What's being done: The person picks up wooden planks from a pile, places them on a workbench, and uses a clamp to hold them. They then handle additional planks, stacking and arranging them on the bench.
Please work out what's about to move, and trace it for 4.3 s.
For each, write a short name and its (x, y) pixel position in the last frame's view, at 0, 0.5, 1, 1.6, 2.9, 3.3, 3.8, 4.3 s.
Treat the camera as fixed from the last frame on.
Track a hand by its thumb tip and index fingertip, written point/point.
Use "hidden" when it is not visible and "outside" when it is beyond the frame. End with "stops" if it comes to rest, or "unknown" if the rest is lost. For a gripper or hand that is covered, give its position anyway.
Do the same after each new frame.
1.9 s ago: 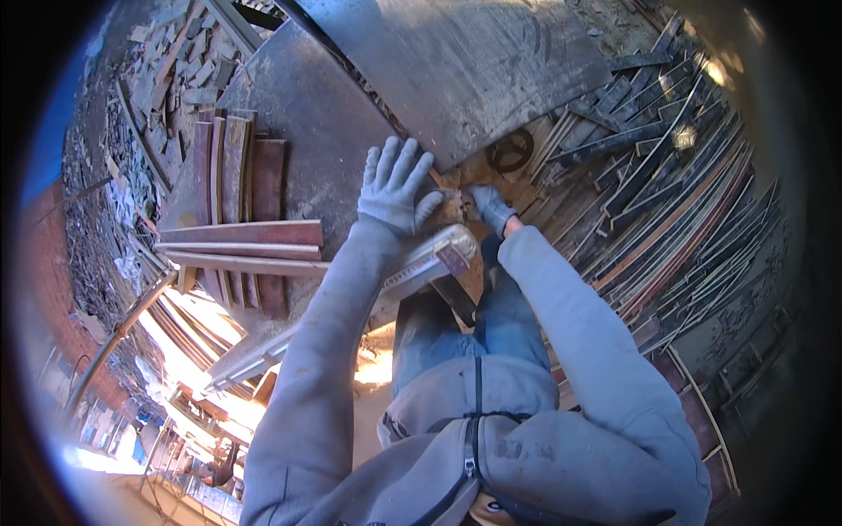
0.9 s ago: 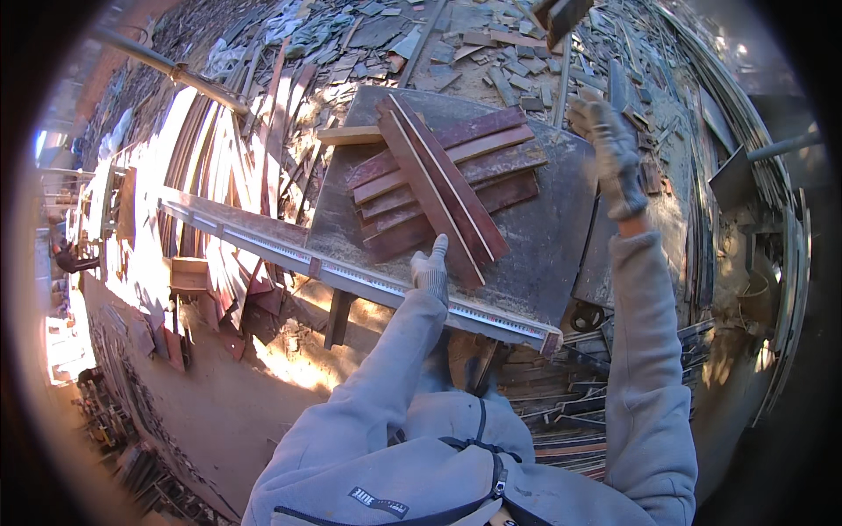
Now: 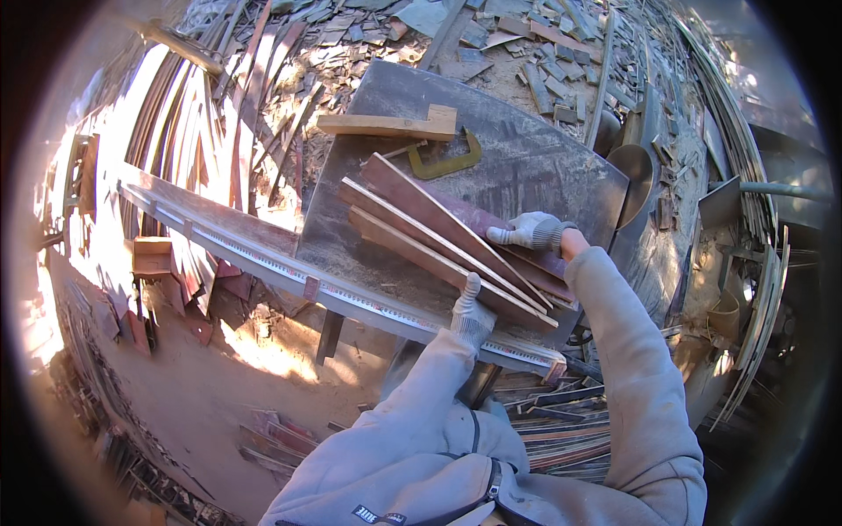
bundle of short reddish planks: (454, 243) (452, 281) (583, 438) outside outside outside outside outside
left hand: (467, 278)/(488, 269) (438, 326)/(457, 306) (521, 465)/(539, 427) outside/(497, 515) outside outside outside outside
right hand: (488, 238)/(512, 243) (484, 318)/(483, 262) (527, 483)/(575, 457) outside outside outside outside outside

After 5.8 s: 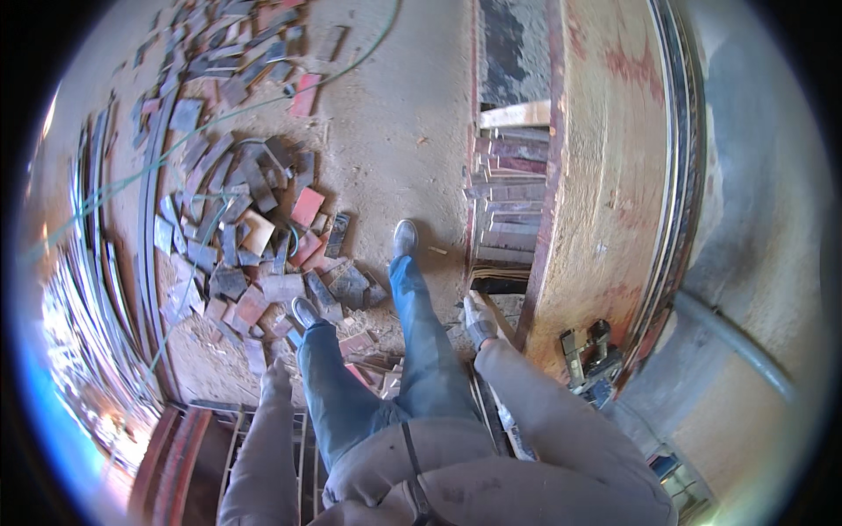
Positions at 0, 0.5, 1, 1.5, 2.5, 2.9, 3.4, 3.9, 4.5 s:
left hand: (285, 363)/(289, 371) (334, 428)/(335, 424) (232, 427)/(234, 428) (184, 418)/(191, 412) (120, 435)/(121, 431) (118, 427)/(119, 425) (113, 436)/(113, 435) (128, 446)/(127, 446) (143, 465)/(142, 464)
right hand: (467, 297)/(462, 309) (396, 263)/(404, 276) (223, 337)/(225, 331) (115, 366)/(118, 363) (82, 368)/(84, 367) (74, 390)/(75, 389) (79, 387)/(79, 384) (95, 424)/(96, 423) (103, 450)/(104, 449)

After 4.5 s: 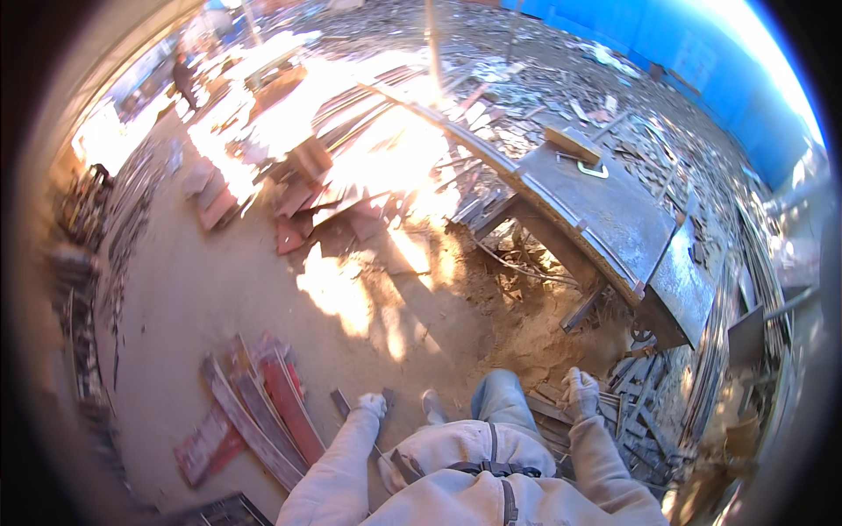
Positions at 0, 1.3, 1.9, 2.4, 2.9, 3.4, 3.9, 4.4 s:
wooden stop block: (572, 145) (565, 153) (544, 170) (522, 179) stops
yellow C-clamp: (589, 168) (579, 129) (553, 165) (539, 177) (535, 139) (526, 141) (526, 156) (522, 158)
left hand: (382, 396)/(385, 401) (550, 153)/(560, 132) (536, 168)/(544, 169) (505, 177)/(517, 176) stops
right hand: (574, 368)/(567, 380) (573, 188)/(575, 195) (528, 220)/(529, 223) (515, 237)/(521, 244) (509, 196)/(502, 196) (502, 192)/(490, 188) (493, 200)/(487, 202) (490, 200)/(489, 206)

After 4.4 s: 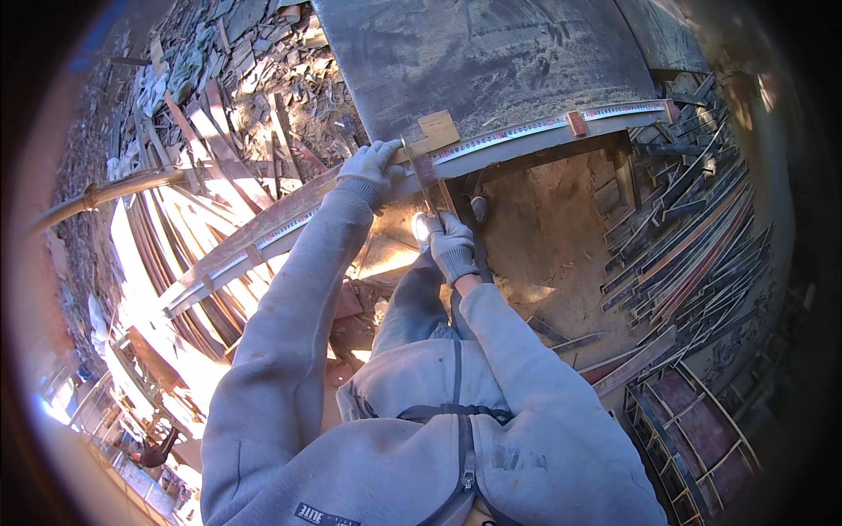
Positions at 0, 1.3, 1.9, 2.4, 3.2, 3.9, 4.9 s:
wooden stop block: (414, 143) (396, 134) (396, 132) (411, 145) (417, 143) (416, 146) (424, 135)
yellow C-clamp: (420, 178) (403, 169) (412, 165) (435, 176) (433, 171) (435, 164) (438, 164)
left hand: (397, 171)/(398, 142) (369, 166)/(385, 134) (372, 162)/(384, 136) (394, 172)/(403, 141) (399, 173)/(408, 144) (410, 172)/(412, 144) (402, 310)/(401, 302)
right hand: (427, 217)/(432, 218) (403, 242)/(415, 224) (425, 239)/(424, 233) (442, 255)/(442, 249) (460, 240)/(455, 241) (446, 247)/(475, 222) (493, 238)/(486, 248)

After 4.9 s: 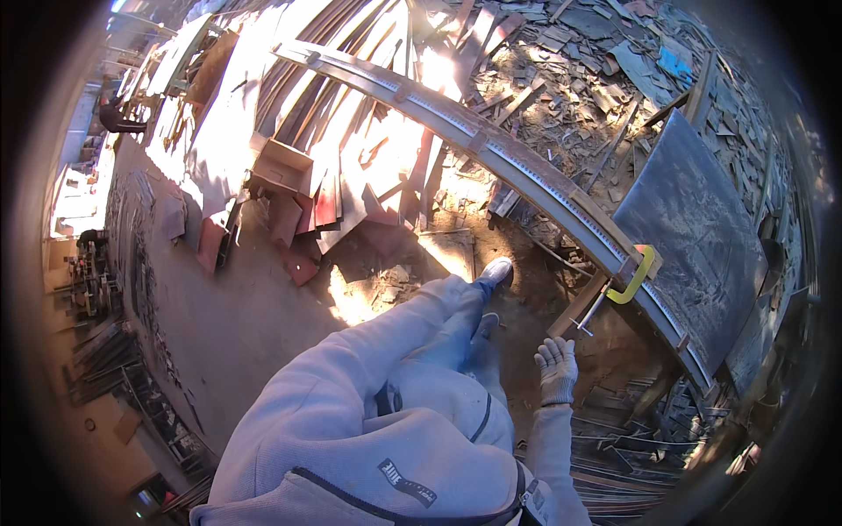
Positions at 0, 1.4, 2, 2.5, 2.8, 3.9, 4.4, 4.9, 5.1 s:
long red planks: hidden (427, 113) (444, 118) (422, 99) (415, 94) (408, 100) (364, 160) (348, 337) (374, 367)
left hand: (467, 304)/(469, 298) (403, 203)/(402, 196) (399, 195)/(399, 192) (400, 193)/(401, 191) (394, 189)/(395, 187) (377, 177)/(389, 186) (312, 288)/(317, 277) (342, 469)/(327, 452) (361, 481)/(347, 466)
right hand: (574, 340)/(557, 338) (424, 150)/(426, 159) (431, 167)/(433, 172) (416, 130)/(413, 135) (408, 122)/(406, 125) (365, 181)/(388, 194) (330, 251)/(341, 273) (392, 342)/(379, 360) (402, 382)/(385, 396)

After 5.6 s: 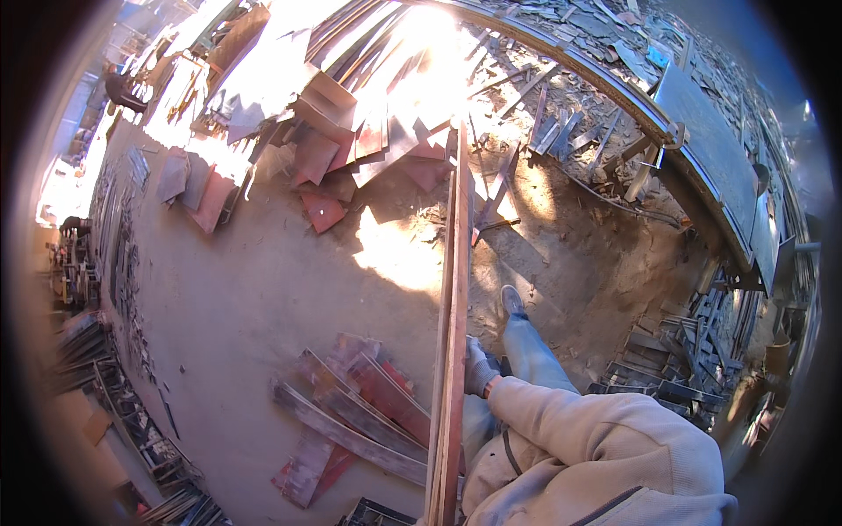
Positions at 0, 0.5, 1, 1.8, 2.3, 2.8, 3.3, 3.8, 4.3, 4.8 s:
long red planks: (454, 322) (397, 236) (631, 115) (763, 256) (751, 206) (739, 206) (749, 211) (742, 218) (737, 237) (746, 246)
left hand: (472, 451)/(447, 439) (485, 450)/(460, 439) (517, 398)/(499, 376) (680, 262)/(660, 230) (723, 144)/(705, 133) (727, 173)/(718, 154) (710, 166)/(721, 151) (704, 164)/(711, 154) (720, 204)/(718, 183) (714, 196)/(716, 182)
right hand: (470, 334)/(445, 355) (451, 328)/(421, 348) (609, 276)/(577, 272) (750, 270)/(744, 255) (746, 242)/(750, 243) (751, 252)/(755, 228) (752, 241)/(758, 229) (750, 262)/(755, 241) (755, 291)/(758, 268) (753, 284)/(755, 268)

